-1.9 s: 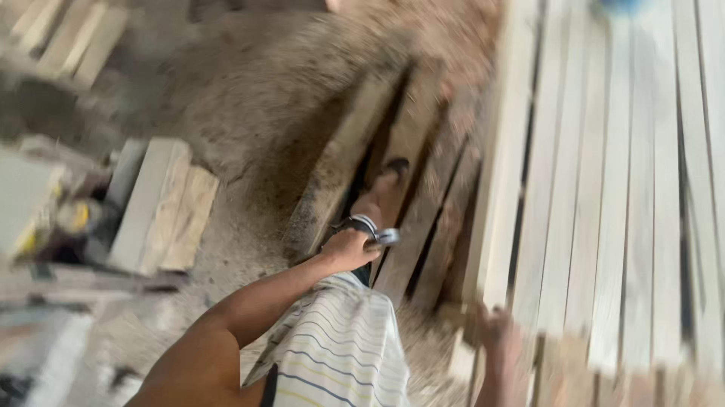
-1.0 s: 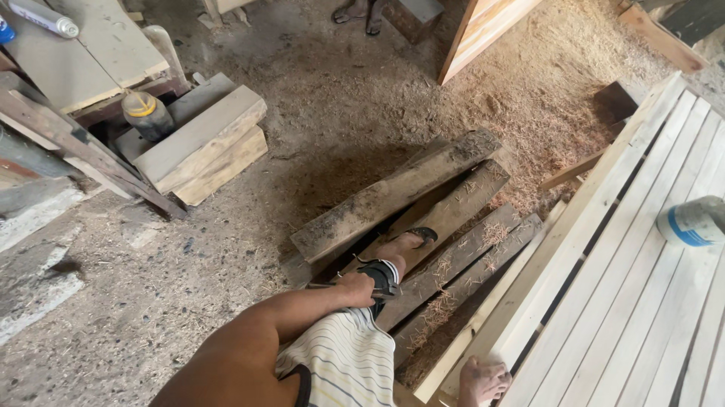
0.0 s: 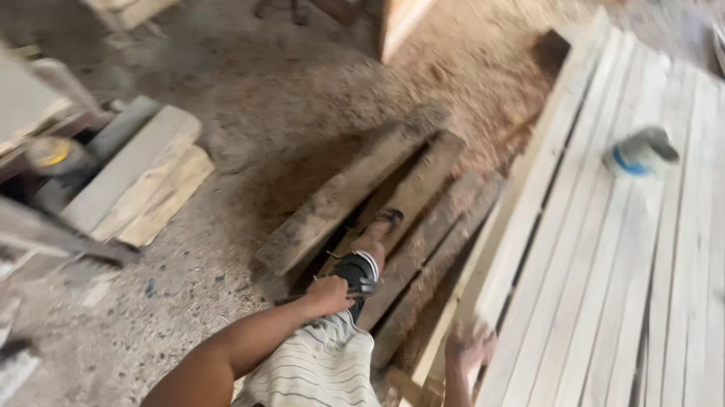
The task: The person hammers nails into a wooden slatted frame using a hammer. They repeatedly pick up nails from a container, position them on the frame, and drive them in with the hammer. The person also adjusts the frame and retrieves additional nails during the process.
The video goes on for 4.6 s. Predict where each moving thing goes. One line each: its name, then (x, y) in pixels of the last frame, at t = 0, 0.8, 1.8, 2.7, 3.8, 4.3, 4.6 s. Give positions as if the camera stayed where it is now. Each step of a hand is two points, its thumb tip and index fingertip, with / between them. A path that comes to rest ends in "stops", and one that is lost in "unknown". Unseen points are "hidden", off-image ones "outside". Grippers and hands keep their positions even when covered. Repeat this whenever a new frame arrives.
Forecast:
claw hammer: (356, 292) (425, 171) (461, 106) (428, 79) (445, 22) outside outside
left hand: (356, 295)/(344, 283) (429, 189)/(408, 186) (459, 121)/(448, 118) (436, 82)/(419, 91) (447, 32)/(436, 34) outside outside
right hand: (458, 312)/(481, 305) (489, 247)/(518, 247) (552, 159)/(547, 156) (573, 130)/(566, 136) (634, 61)/(631, 77) (656, 19)/(649, 37) (681, 8)/(670, 26)

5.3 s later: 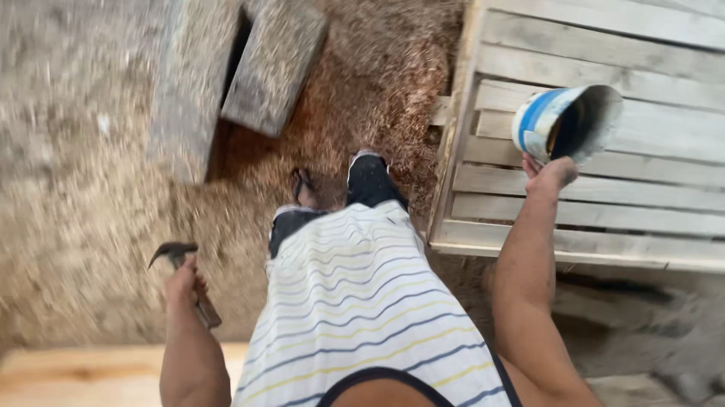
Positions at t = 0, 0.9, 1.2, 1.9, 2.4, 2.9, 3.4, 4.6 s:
claw hammer: (183, 271) outside outside (535, 93) (534, 100) stops
white and blue nail container: (566, 124) (553, 134) (554, 124) (633, 143) (647, 143) stops
left hand: (195, 253)/(197, 266) outside outside (526, 66)/(528, 71) outside outside outside outside
right hand: (562, 160)/(555, 153) (529, 166)/(521, 157) (516, 147)/(506, 145) (591, 175)/(572, 159) (623, 149)/(624, 106) (648, 132)/(597, 114) (719, 52)/(706, 68) (579, 76)/(550, 66)

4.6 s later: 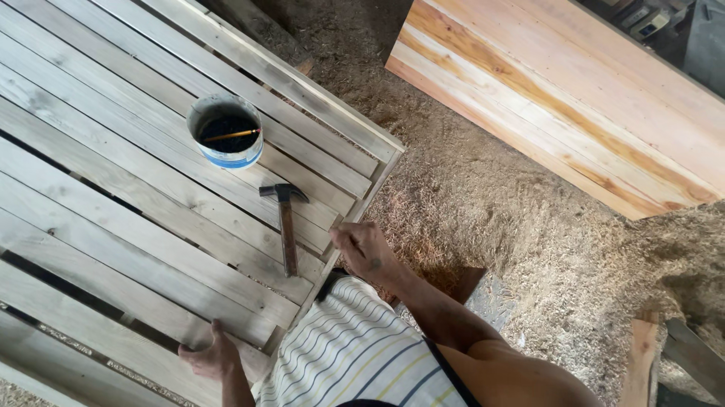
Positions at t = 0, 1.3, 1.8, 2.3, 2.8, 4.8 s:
pale wooden slat: (113, 288) (188, 332) (208, 350) stops
pale wooden slat: (125, 260) (125, 260) (223, 313) (207, 322) (129, 264) (129, 264)
pale wooden slat: (136, 232) (136, 232) (136, 232) (136, 232) (242, 287) (127, 230)
left hand: (217, 319)/(180, 346) (229, 334)/(191, 356) (259, 307)/(203, 318) (262, 315)/(226, 325) (268, 288)/(232, 295) (266, 264)/(248, 265)
right hand: (334, 228)/(340, 244) (293, 248)/(288, 235) (309, 253)/(301, 240) (315, 251)/(308, 238) (322, 242)/(315, 230) unknown

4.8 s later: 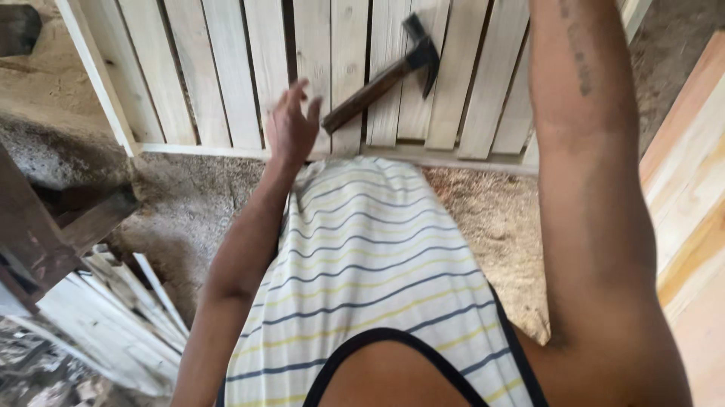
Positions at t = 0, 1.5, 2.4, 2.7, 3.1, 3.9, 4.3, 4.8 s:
claw hammer: (385, 81) (402, 62) (239, 133) (197, 141) (190, 147) (269, 167) (277, 175) (276, 175)
small bunch of nails: hidden hidden (283, 151) (249, 168) (271, 171) (301, 179) (304, 181) (324, 172)
left hand: (322, 99)/(308, 78) (389, 92)/(375, 92) (265, 164)/(264, 150) (231, 171)/(227, 165) (230, 177)/(222, 169) (279, 199)/(276, 192) (279, 203)/(277, 196) (280, 203)/(275, 199)

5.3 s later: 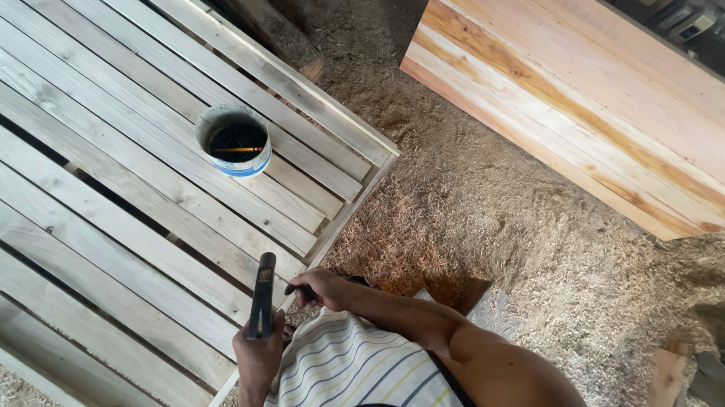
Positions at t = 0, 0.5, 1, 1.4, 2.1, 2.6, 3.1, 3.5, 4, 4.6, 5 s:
claw hammer: (263, 298) (265, 297) (265, 293) (265, 292) (241, 305) (204, 351) outside outside outside outside outside
small bunch of nails: (291, 289) (284, 308) (284, 309) (288, 302) (281, 299) (271, 325) (243, 336) (204, 377) (196, 398) stops
left hand: (280, 317)/(279, 320) (281, 314)/(281, 319) (281, 312)/(278, 320) (284, 307)/(284, 314) (264, 325)/(261, 330) (229, 361)/(227, 364) outside outside outside outside outside
right hand: (294, 281)/(290, 292) (289, 310)/(283, 310) (291, 317)/(284, 313) (294, 307)/(288, 303) (283, 306)/(279, 304) (273, 325)/(269, 324) (246, 330)/(242, 330) (203, 378)/(203, 381) (196, 395)/(193, 399) (209, 396)/(206, 395) (190, 402)/outside

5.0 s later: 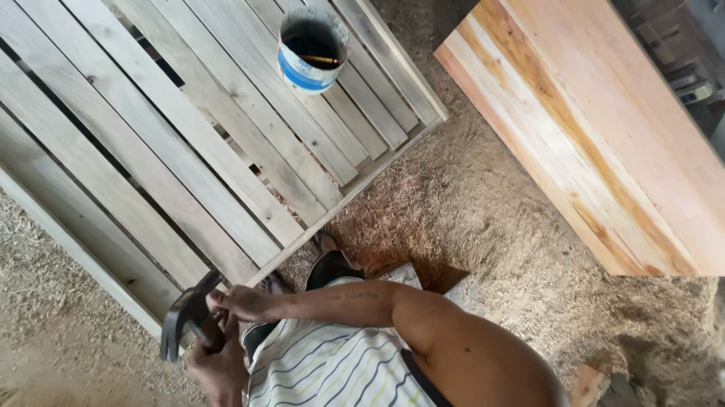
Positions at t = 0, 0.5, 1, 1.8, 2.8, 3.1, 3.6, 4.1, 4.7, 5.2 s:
claw hammer: (197, 319) (222, 290) (214, 301) (220, 317) (231, 312) (238, 301) (226, 303) (227, 287) (229, 291) (235, 300)
small bunch of nails: (215, 296) (240, 284) (243, 278) (248, 269) (262, 299) (260, 297) (256, 293) (252, 290) (292, 265) (268, 254)
left hand: (233, 323)/(226, 327) (251, 301)/(249, 311) (240, 311)/(242, 319) (240, 327)/(237, 337) (250, 313)/(238, 310) (257, 310)/(254, 312) (257, 304)/(255, 317) (254, 300)/(257, 303) (252, 300)/(252, 307) (251, 306)/(248, 315)
right hand: (216, 296)/(224, 318) (230, 283)/(240, 302) (268, 278)/(269, 286) (248, 269)/(245, 270) (255, 285)/(256, 301) (247, 293)/(248, 312) (245, 290)/(246, 315) (249, 284)/(254, 308) (290, 265)/(289, 263) (265, 251)/(264, 253)

